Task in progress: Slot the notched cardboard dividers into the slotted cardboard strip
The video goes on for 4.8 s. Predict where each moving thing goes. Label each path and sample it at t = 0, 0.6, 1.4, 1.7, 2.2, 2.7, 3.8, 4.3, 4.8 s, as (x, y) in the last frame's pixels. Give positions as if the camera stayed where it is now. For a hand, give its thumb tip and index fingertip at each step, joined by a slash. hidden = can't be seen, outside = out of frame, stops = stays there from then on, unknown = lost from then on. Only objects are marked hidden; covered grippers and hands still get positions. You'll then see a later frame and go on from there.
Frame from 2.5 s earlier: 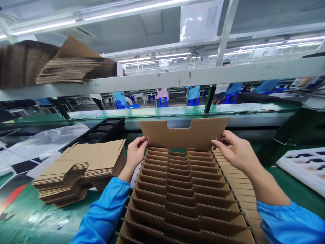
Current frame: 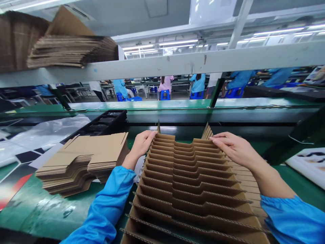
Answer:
notched cardboard divider: (87, 150) (87, 150) (90, 145) (91, 133) (185, 153) (194, 126) (183, 135) stops
left hand: (155, 132)/(158, 135) (159, 142)/(159, 141) (93, 156)/(105, 137) (99, 139)/(103, 122) (174, 164)/(185, 140) (155, 128)/(152, 126) (155, 137)/(152, 134) (154, 136)/(151, 128) (154, 134)/(151, 120)
right hand: (215, 141)/(210, 142) (216, 144)/(213, 149) (220, 143)/(214, 143) (221, 142)/(217, 136) (229, 149)/(222, 146) (224, 133)/(226, 132) (215, 141)/(220, 147) (221, 140)/(217, 134) (222, 139)/(222, 123)

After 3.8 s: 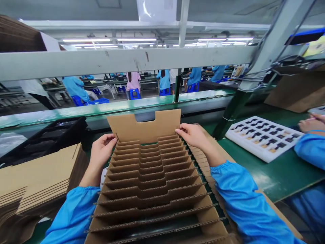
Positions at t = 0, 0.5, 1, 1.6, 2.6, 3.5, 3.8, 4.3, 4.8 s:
notched cardboard divider: (147, 131) (147, 132) (147, 133) (148, 141) stops
notched cardboard divider: (30, 175) (30, 175) (30, 175) (30, 175) (24, 172) (17, 172) (65, 149) (148, 139) (145, 124)
left hand: (118, 139)/(116, 136) (117, 138)/(114, 131) (116, 137)/(110, 122) (121, 136)/(120, 147) (34, 185)/(54, 153) (31, 179)/(45, 154) (69, 160)/(87, 133) (117, 158)/(133, 132) (109, 132)/(109, 132)
right hand: (176, 130)/(181, 135) (180, 129)/(177, 124) (180, 127)/(178, 114) (177, 130)/(176, 132) (175, 132)/(174, 134) (177, 132)/(176, 132) (176, 133)/(171, 121) (184, 130)/(177, 132) (177, 125)/(178, 126)

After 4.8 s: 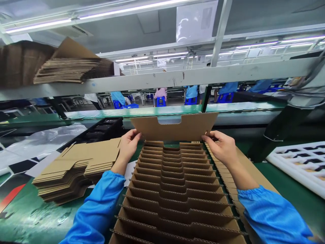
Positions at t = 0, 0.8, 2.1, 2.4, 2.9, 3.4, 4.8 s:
notched cardboard divider: (171, 131) (172, 131) (173, 137) (172, 139) (172, 144) (171, 145) (171, 146)
left hand: (143, 133)/(143, 133) (144, 133)/(145, 130) (144, 136)/(143, 123) (144, 136)/(145, 124) (147, 134)/(149, 139) (148, 138)/(148, 138) unknown
right hand: (204, 136)/(204, 138) (202, 137)/(200, 136) (201, 139)/(202, 138) (199, 139)/(201, 126) (200, 140)/(199, 142) (198, 141)/(197, 143) (198, 142)/(196, 143)

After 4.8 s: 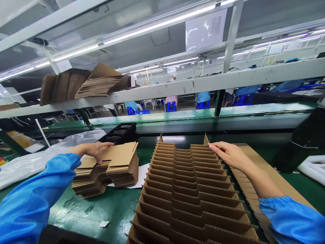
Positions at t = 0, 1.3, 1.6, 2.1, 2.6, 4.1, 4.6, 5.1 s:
notched cardboard divider: hidden (191, 134) (185, 135) (184, 132) (180, 137) (182, 149) stops
right hand: (210, 147)/(208, 148) (214, 140)/(222, 141) (214, 141)/(215, 139) (211, 137)/(210, 135) (210, 141)/(209, 144) (207, 143)/(204, 144) stops

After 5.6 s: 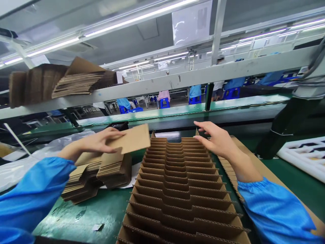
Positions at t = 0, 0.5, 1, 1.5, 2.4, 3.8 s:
notched cardboard divider: (116, 142) (171, 135) (175, 126) (175, 128) (173, 134) (173, 141)
left hand: (117, 150)/(125, 134) (145, 123)/(155, 130) (150, 132)/(150, 132) (149, 132)/(151, 130) (151, 135)/(146, 122) (157, 137)/(155, 135)
right hand: (196, 136)/(194, 123) (206, 131)/(203, 131) (201, 130)/(201, 129) (201, 133)/(199, 133) (202, 138)/(200, 138) (200, 134)/(197, 135)

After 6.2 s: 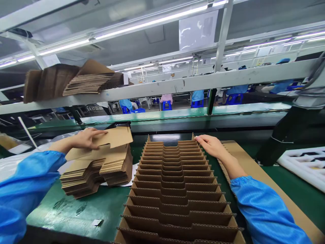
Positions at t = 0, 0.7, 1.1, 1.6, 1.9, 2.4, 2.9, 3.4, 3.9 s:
notched cardboard divider: (101, 139) (176, 130) (177, 130) (171, 129) (170, 133) (170, 134) (168, 134) (169, 135) (171, 136)
left hand: (102, 145)/(109, 131) (141, 119)/(151, 127) (150, 131)/(148, 128) (145, 130)/(145, 128) (148, 134)/(147, 134) (149, 138)/(147, 139) (148, 139)/(147, 137) (147, 137)/(142, 124) (145, 136)/(145, 127)
right hand: (197, 138)/(195, 141) (201, 135)/(202, 135) (198, 134)/(201, 135) (197, 131)/(197, 132) (196, 134)/(196, 135) (195, 136)/(197, 140) (197, 138)/(196, 141) (198, 140)/(196, 140) (199, 142)/(196, 142)

